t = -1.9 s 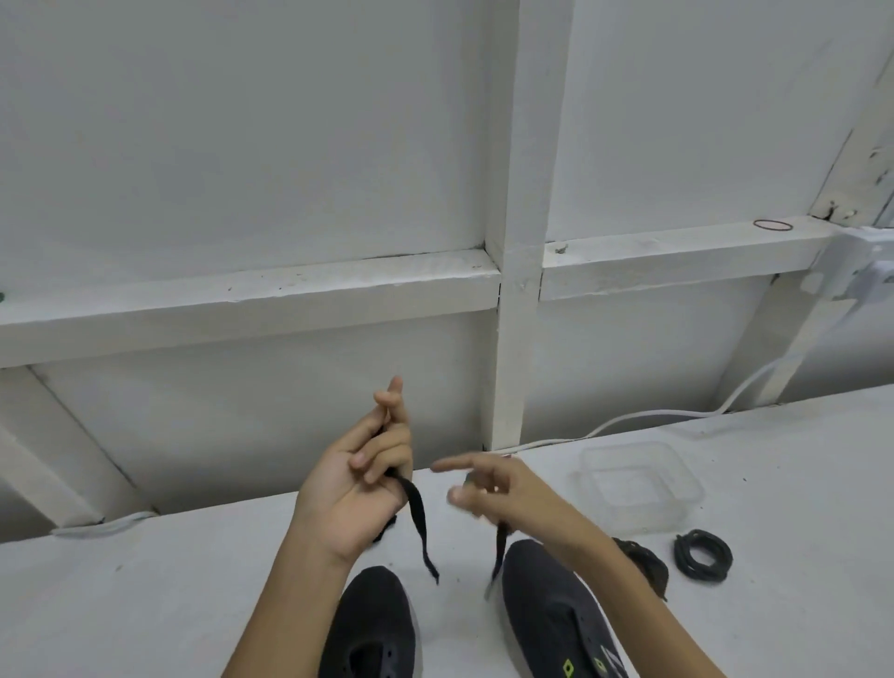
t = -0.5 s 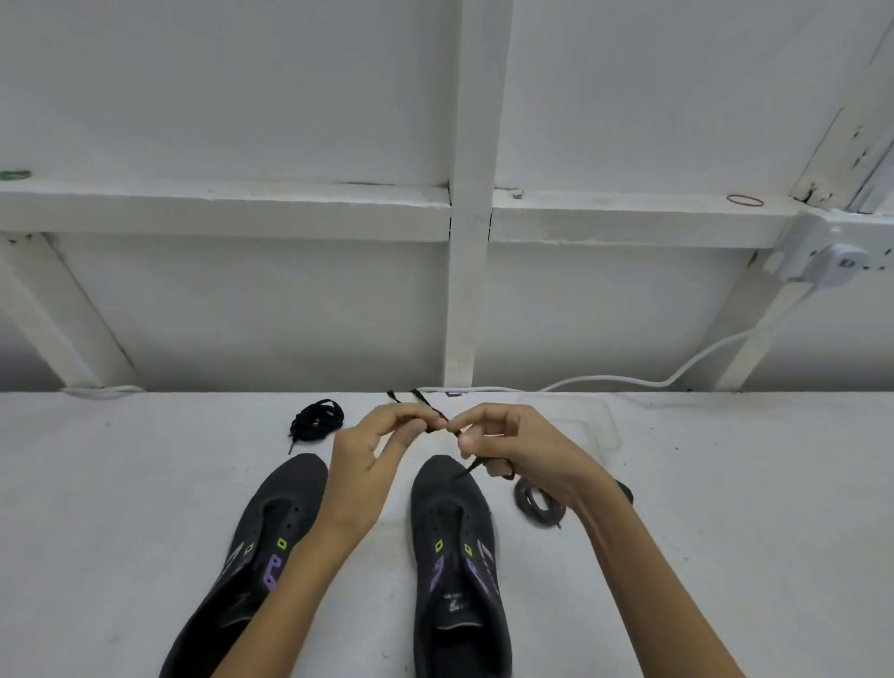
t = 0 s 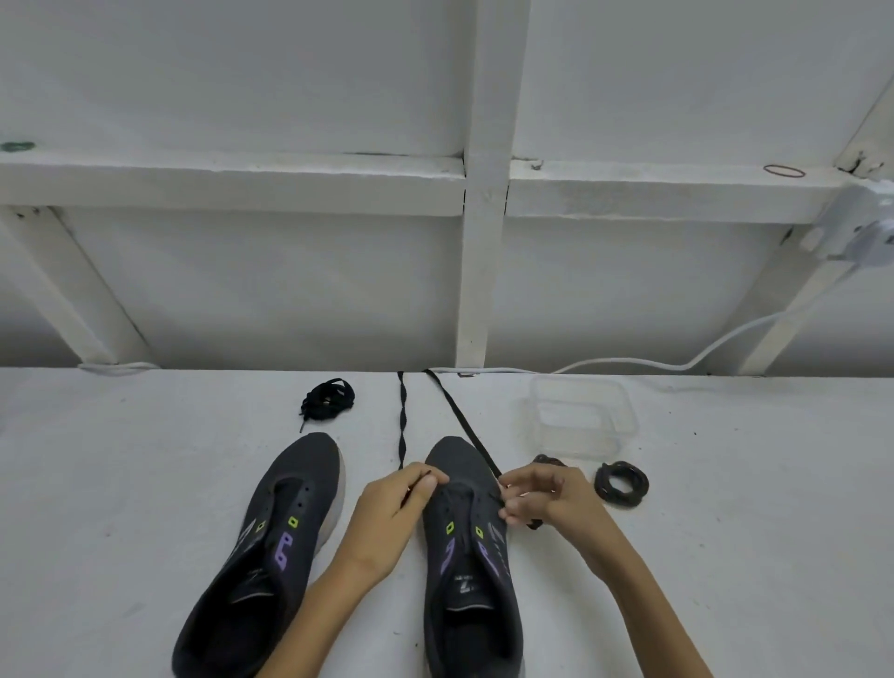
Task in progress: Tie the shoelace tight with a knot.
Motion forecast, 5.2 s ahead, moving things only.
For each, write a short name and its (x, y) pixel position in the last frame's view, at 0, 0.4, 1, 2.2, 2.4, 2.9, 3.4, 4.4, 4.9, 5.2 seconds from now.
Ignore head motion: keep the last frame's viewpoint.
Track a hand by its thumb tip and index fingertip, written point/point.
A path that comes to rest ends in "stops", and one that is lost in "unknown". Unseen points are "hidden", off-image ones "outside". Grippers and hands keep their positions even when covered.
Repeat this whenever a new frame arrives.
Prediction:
left hand: (432, 477)/(452, 480) (467, 492)/(473, 489) (476, 500)/(479, 497) (473, 495)/(475, 491) (470, 497)/(470, 494) (472, 498)/(472, 501) (445, 461)/(441, 470) (429, 491)/(436, 497) (431, 508)/(425, 477) (453, 508)/(440, 485)
right hand: (511, 507)/(501, 486) (503, 509)/(502, 503) (497, 499)/(492, 486) (474, 497)/(484, 481) (464, 501)/(477, 485) (483, 495)/(477, 490) (452, 482)/(454, 479) (445, 505)/(445, 499) (441, 504)/(439, 496) (450, 496)/(445, 493)

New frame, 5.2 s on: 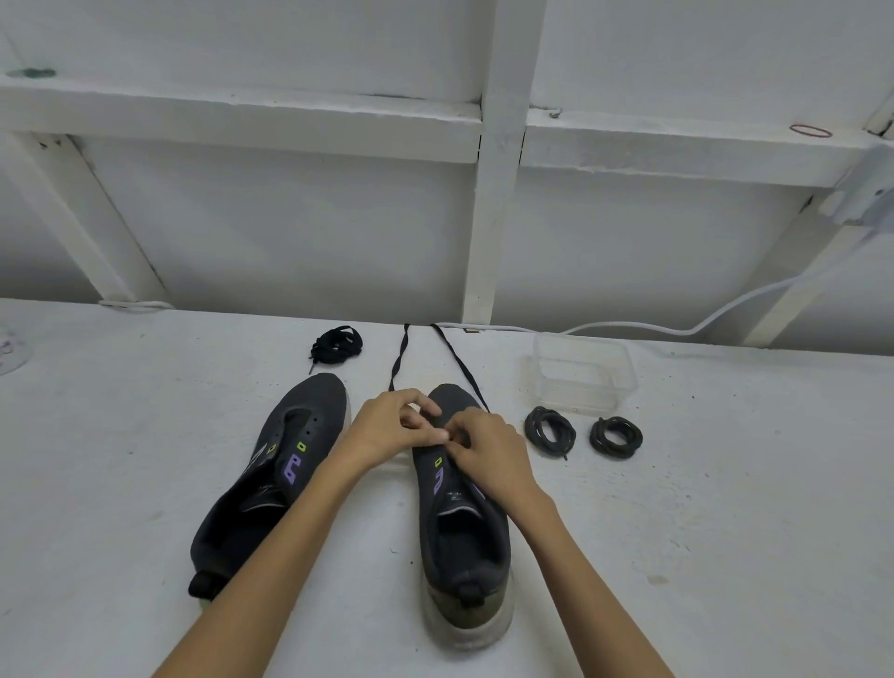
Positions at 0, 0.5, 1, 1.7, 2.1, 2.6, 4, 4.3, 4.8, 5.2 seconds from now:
flat black shoelace: (468, 377) (464, 376) (461, 369) (467, 370) (468, 357) (447, 360) (460, 380) (451, 360) (479, 371) (471, 368)
dark gray sneaker: (462, 512) (455, 513) (455, 508) (455, 507) (456, 503) (456, 495) stops
left hand: (452, 445)/(441, 424) (455, 439)/(460, 416) (458, 420)/(463, 421) (494, 437)/(480, 428) (489, 433)/(478, 427) (480, 418)/(451, 439) (479, 424)/(468, 433) (480, 423)/(469, 432) (474, 416)/(466, 416) (484, 429)/(467, 375)
right hand: (450, 436)/(445, 433) (477, 417)/(475, 419) (461, 415)/(457, 398) (469, 408)/(463, 408) (487, 292)/(488, 286) (472, 363)/(491, 390) (477, 384)/(473, 389) (464, 346)/(466, 348) (518, 335)/(520, 322) (456, 397)/(461, 408)

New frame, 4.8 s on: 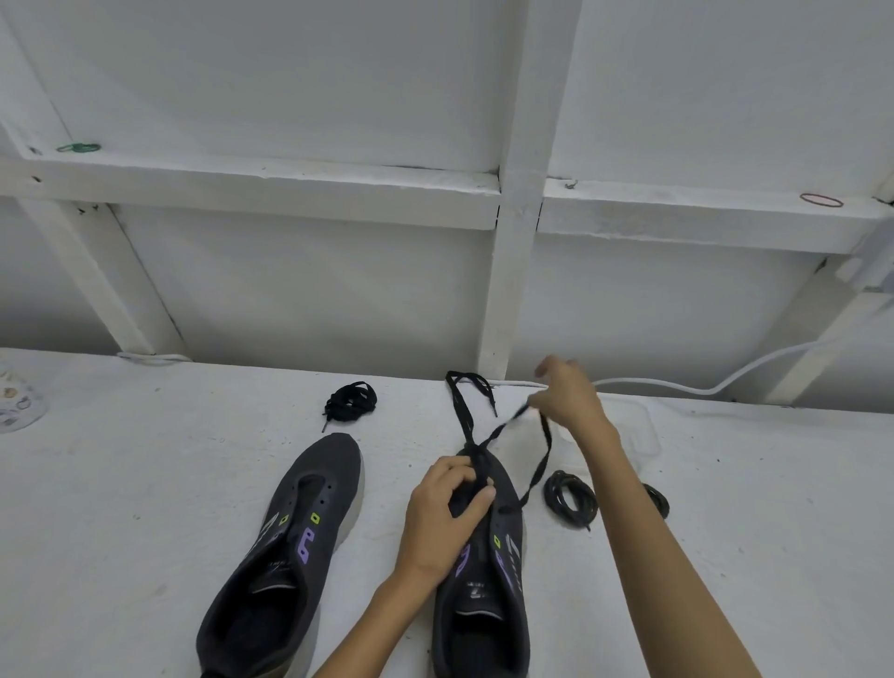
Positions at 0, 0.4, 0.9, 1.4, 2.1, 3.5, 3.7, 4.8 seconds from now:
flat black shoelace: (496, 432) (490, 434) (497, 433) (484, 412) (507, 441) (498, 437) (505, 428) (492, 431)
left hand: (494, 487)/(485, 484) (504, 500)/(486, 441) (513, 514)/(493, 448) (512, 513)/(497, 462) (511, 514)/(491, 447) (464, 415)/(470, 392) (479, 408)/(489, 389) (471, 424)/(484, 425)
right hand: (536, 396)/(537, 381) (475, 464)/(479, 476) (486, 384)/(487, 401) (483, 339)/(483, 339) (506, 412)/(509, 434) (519, 377)/(513, 379) (518, 367)/(503, 349) (510, 465)/(507, 457)

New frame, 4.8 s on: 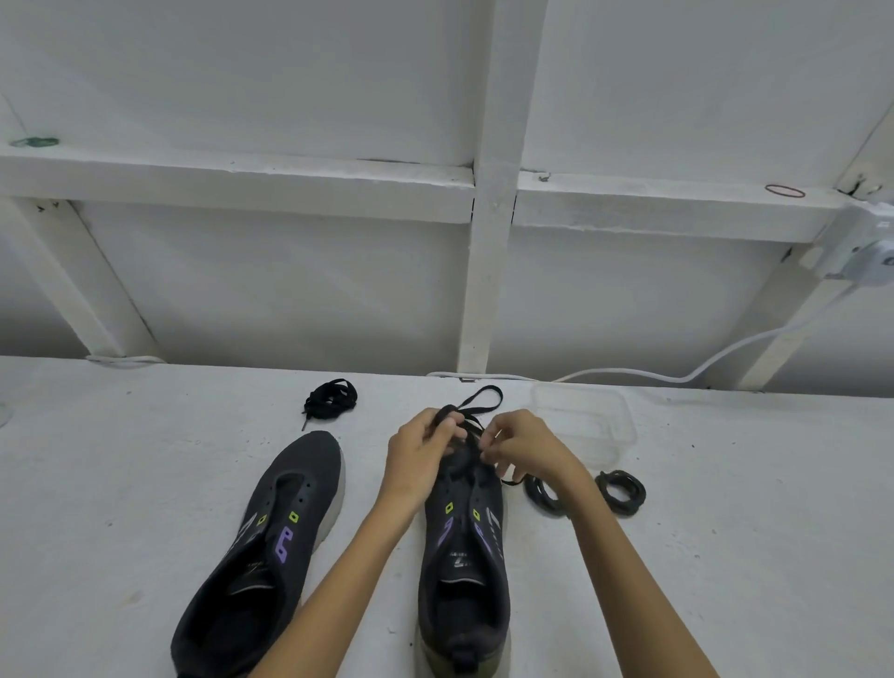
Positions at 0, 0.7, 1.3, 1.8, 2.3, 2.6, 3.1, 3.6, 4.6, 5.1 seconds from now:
flat black shoelace: (472, 424) (479, 434) (465, 437) (470, 377) (453, 331) (449, 350) (459, 429) (451, 407) (454, 424) (452, 419)
left hand: (451, 418)/(463, 418) (443, 420)/(459, 418) (473, 420)/(462, 397) (482, 455)/(483, 441) (474, 443)/(482, 446) (460, 425)/(483, 438) (461, 436)/(480, 441) (485, 496)/(481, 443) (465, 440)/(480, 441) (479, 465)/(484, 456)
right hand: (491, 457)/(488, 450) (504, 424)/(492, 418) (441, 396)/(440, 418) (460, 277)/(449, 281) (434, 214)/(419, 213) (442, 256)/(438, 266) (441, 424)/(469, 436) (437, 358)/(443, 364) (444, 404)/(450, 417) (443, 386)/(436, 397)

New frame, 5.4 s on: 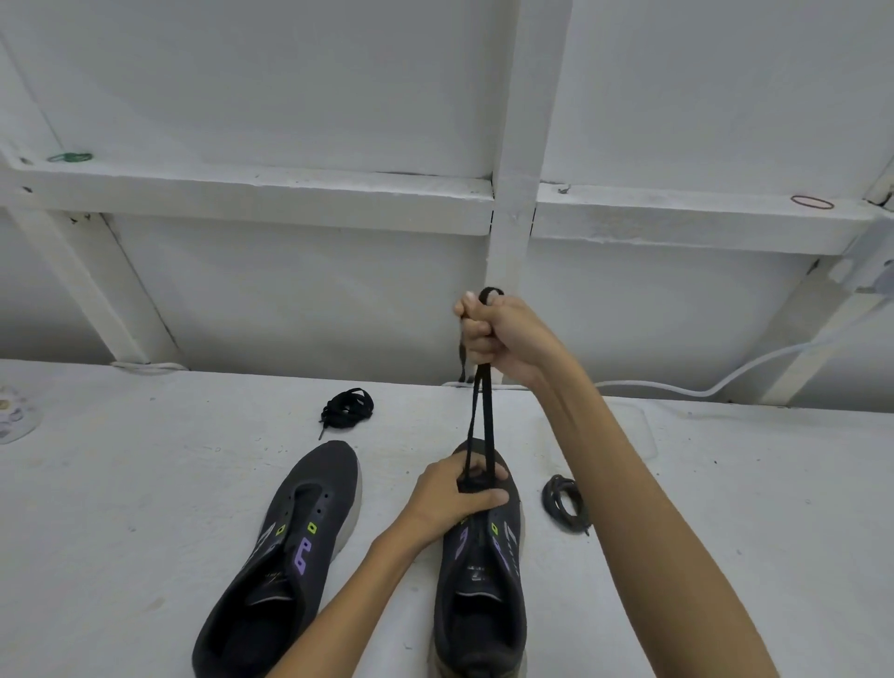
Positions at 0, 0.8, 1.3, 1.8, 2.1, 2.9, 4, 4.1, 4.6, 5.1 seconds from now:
flat black shoelace: (482, 391) (480, 354) (473, 351) (463, 450) (457, 455) (460, 464) (460, 465) (459, 464) (459, 467) (451, 465)
left hand: (510, 495)/(506, 474) (509, 477)/(516, 476) (480, 455)/(506, 464) (473, 483)/(469, 481) (464, 487)/(462, 485) (473, 502)/(467, 501) (469, 504)/(469, 499) (465, 505)/(467, 498) (474, 515)/(473, 518) (470, 522)/(466, 525)
right hand: (466, 296)/(464, 313) (469, 216)/(467, 228) (465, 224)/(447, 255) (481, 495)/(479, 486) (491, 490)/(495, 493) (492, 501)/(489, 498) (500, 480)/(501, 490) (497, 479)/(504, 486) (476, 493)/(483, 484) (476, 495)/(491, 479)

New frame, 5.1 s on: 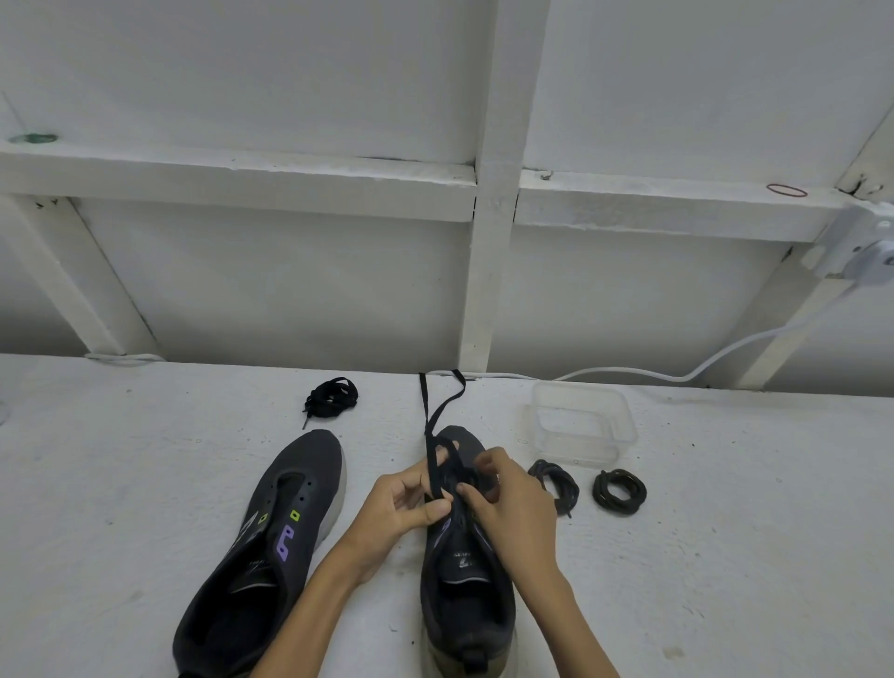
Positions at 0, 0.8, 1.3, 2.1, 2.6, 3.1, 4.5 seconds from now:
flat black shoelace: (434, 450) (449, 401) (458, 379) (465, 476) (463, 476) (461, 482) (441, 478)
left hand: (454, 506)/(450, 509) (457, 348)/(475, 344) (462, 295)/(484, 292) (365, 479)/(359, 489) (432, 413)/(430, 400) (363, 475)/(365, 473) (433, 418)/(420, 421)
right hand: (460, 480)/(475, 465) (439, 465)/(431, 493) (447, 377)/(438, 387) (567, 550)/(578, 578) (474, 412)/(474, 409) (512, 476)/(517, 471) (491, 518)/(485, 517)

